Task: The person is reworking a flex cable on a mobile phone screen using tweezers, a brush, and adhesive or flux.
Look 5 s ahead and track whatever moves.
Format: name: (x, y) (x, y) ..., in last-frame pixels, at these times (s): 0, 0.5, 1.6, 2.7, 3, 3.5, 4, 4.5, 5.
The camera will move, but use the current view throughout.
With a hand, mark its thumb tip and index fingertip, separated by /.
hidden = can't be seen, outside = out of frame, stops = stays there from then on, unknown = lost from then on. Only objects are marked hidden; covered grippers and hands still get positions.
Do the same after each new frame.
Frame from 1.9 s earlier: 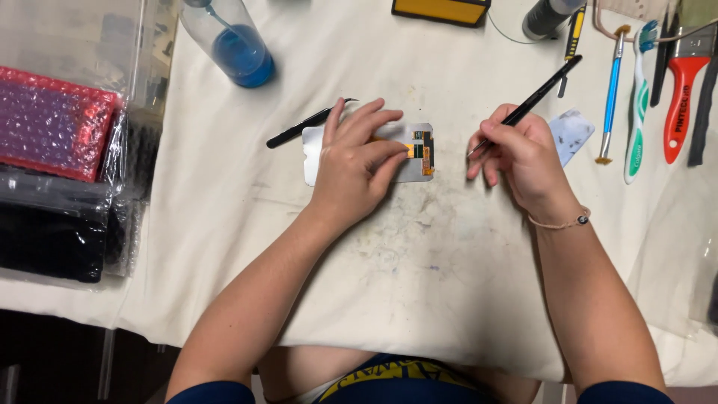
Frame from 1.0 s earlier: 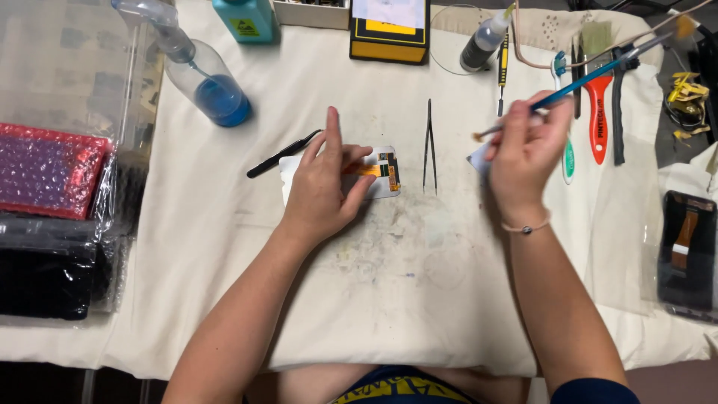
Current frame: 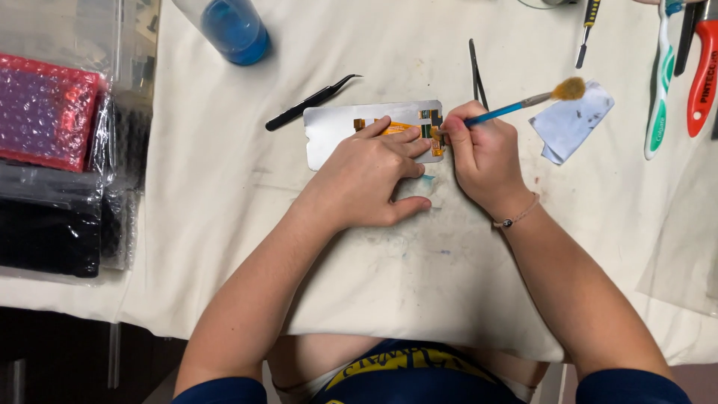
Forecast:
blue double-ended brush: (505, 110) (501, 108) (497, 86) (505, 103) (509, 112) (468, 121) (514, 118) (522, 124) (498, 108)
small blue tape piece: (427, 178) (429, 178) (430, 177) (431, 176) (430, 176) (434, 177) (436, 167) (452, 143) (448, 133)
left hand: (430, 207)/(425, 174) (428, 203)/(427, 173) (427, 195)/(425, 172) (426, 194)/(426, 170) (423, 194)/(425, 172) (418, 194)/(418, 176) (414, 185)/(420, 172) (417, 182)/(451, 149) (404, 165)/(439, 136)
right hand: (451, 115)/(446, 131) (451, 114)/(448, 130) (445, 93)/(438, 112) (455, 113)/(450, 131) (455, 106)/(448, 123) (476, 158)/(445, 138) (497, 158)/(463, 153) (457, 146)/(458, 131) (455, 135)/(453, 129)

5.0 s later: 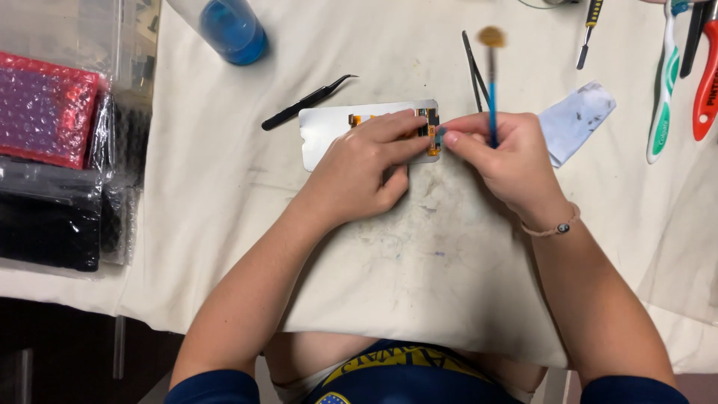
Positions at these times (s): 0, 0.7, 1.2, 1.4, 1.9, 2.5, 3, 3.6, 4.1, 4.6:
blue double-ended brush: (492, 110) (466, 105) (465, 103) (457, 109) (485, 76) (505, 112) (502, 113) (585, 96) (483, 151) (385, 179)
left hand: (396, 167)/(431, 138) (392, 169)/(426, 152) (395, 163)/(430, 147) (395, 161)/(428, 148) (393, 168)/(427, 150) (395, 176)/(428, 151) (396, 177)/(428, 152) (403, 185)/(429, 155) (435, 190)/(444, 162) (383, 175)/(391, 150)
right hand: (449, 137)/(447, 131) (441, 137)/(437, 134) (440, 137)/(435, 135) (436, 141)/(433, 134) (455, 95)/(477, 114) (453, 86)/(443, 114) (451, 87)/(442, 121) (583, 69)/(518, 119) (487, 121)/(441, 152) outside

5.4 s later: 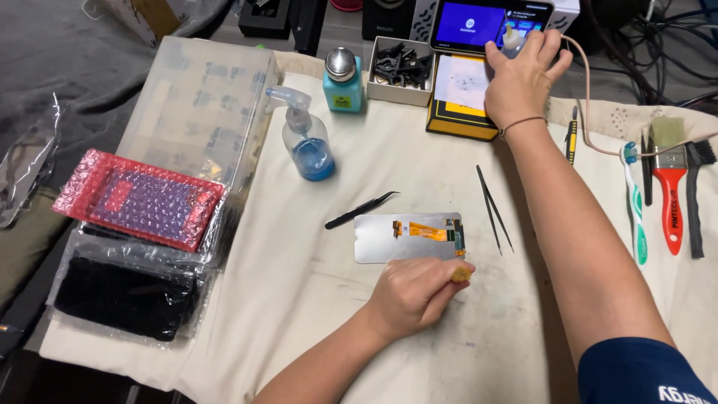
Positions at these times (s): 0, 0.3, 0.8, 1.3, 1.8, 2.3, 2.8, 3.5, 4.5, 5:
blue double-ended brush: (458, 276) (455, 272) (433, 255) (435, 268) (443, 275) (444, 275) (443, 274) (438, 273) (427, 284) (394, 246)
needle-tip bottle of dark liquid: (512, 50) (538, 61) (511, 264) (547, 240) (551, 237) (556, 234) (561, 228) (562, 222) (546, 157) (535, 167)
left hand: (457, 273)/(465, 273) (458, 274)/(467, 257) (432, 259)/(440, 238) (430, 264)/(444, 250) (434, 272)/(451, 257) (435, 273)/(453, 258) (433, 272)/(451, 257) (428, 270)/(447, 255) (427, 265)/(434, 240) (364, 213)/(372, 209)
right hand: (510, 82)/(486, 47) (532, 79)/(508, 38) (506, 262)/(506, 208) (544, 206)/(521, 212) (537, 217)/(522, 222) (544, 215)/(527, 224) (543, 211)/(529, 219) (546, 208)/(529, 220) (526, 165)/(560, 142) (512, 176)/(547, 148)

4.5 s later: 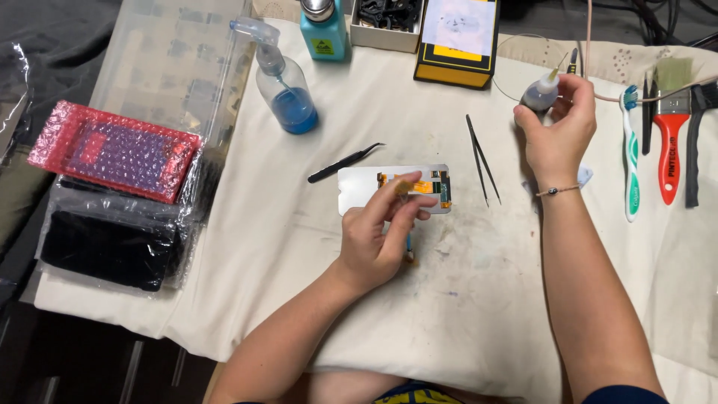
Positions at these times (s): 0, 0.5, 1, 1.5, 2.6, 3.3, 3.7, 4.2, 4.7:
phone screen with orange flex cable: (394, 190) (394, 190) (394, 190) (389, 192) (379, 192) stops
blue double-ended brush: (406, 222) (375, 188) (416, 212) (455, 159) (421, 163) (433, 163) (424, 171) (434, 163) (448, 168)
needle-tip bottle of dark liquid: (540, 97) (528, 108) stops
left hand: (407, 203)/(414, 177) (343, 152)/(353, 150) (390, 169)/(392, 169) (382, 197)/(382, 184) (365, 182)/(370, 173) stops
right hand: (520, 108)/(556, 80) (504, 121)/(541, 87) (388, 213)/(400, 165) (412, 167)/(403, 178) (386, 166)/(381, 180) (400, 168)/(400, 186) (386, 174)/(379, 184) (399, 172)/(398, 192) (413, 176)/(408, 188)

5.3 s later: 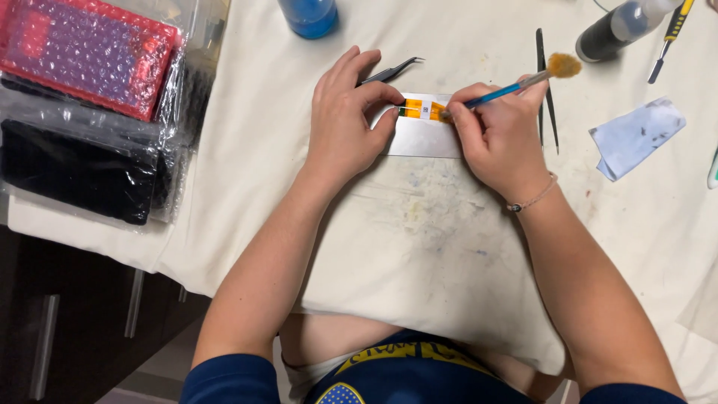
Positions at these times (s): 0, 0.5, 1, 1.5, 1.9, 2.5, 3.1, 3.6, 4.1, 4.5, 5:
phone screen with orange flex cable: (413, 125) (413, 124) (429, 124) (429, 125) (428, 125) (423, 126) (440, 127) (438, 127) (401, 132) stops
blue double-ended brush: (506, 91) (504, 94) (553, 95) (565, 106) (559, 106) (496, 139) (561, 160) (578, 145) (652, 131) (569, 112) (553, 103)
left hand: (390, 111)/(400, 103) (392, 111)/(400, 103) (391, 111)/(401, 102) (391, 111)/(401, 102) (390, 111)/(402, 102) (393, 109)/(398, 87) (434, 156)/(437, 132) (489, 169)/(522, 128) (457, 161)/(483, 129) (454, 161)/(479, 131) (452, 161)/(476, 140)
right hand: (461, 101)/(455, 126) (454, 101)/(444, 117) (496, 103)/(484, 120) (505, 110)/(489, 128) (498, 112)/(485, 123) (450, 110)/(440, 107) (545, 122)/(531, 119) (544, 122)/(572, 107) (658, 98)/(667, 77) (508, 103)/(494, 113) (493, 103)/(486, 117)

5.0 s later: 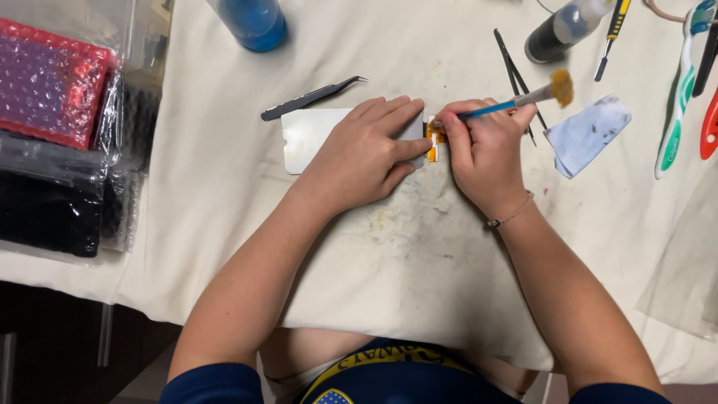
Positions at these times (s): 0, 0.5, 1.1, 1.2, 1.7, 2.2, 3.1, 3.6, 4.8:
phone screen with orange flex cable: (353, 139) (353, 139) (354, 138) (354, 138) (353, 139) (354, 139) (352, 161) stops
blue double-ended brush: (499, 107) (490, 139) (496, 134) (502, 132) (513, 113) (501, 126) (511, 115) (537, 101) (513, 123)
left hand: (411, 167)/(432, 145) (409, 169)/(430, 170) (408, 171)/(426, 170) (408, 170)/(426, 170) (411, 168)/(430, 164) (408, 170)/(432, 157) (404, 181)/(424, 162) stops
right hand: (442, 109)/(438, 122) (433, 132)/(434, 144) (440, 142)/(438, 154) (443, 130)/(438, 141) (456, 103)/(445, 115) (442, 114)/(436, 126) (457, 115)/(451, 129) (478, 94)/(467, 108) (451, 121)/(441, 135)

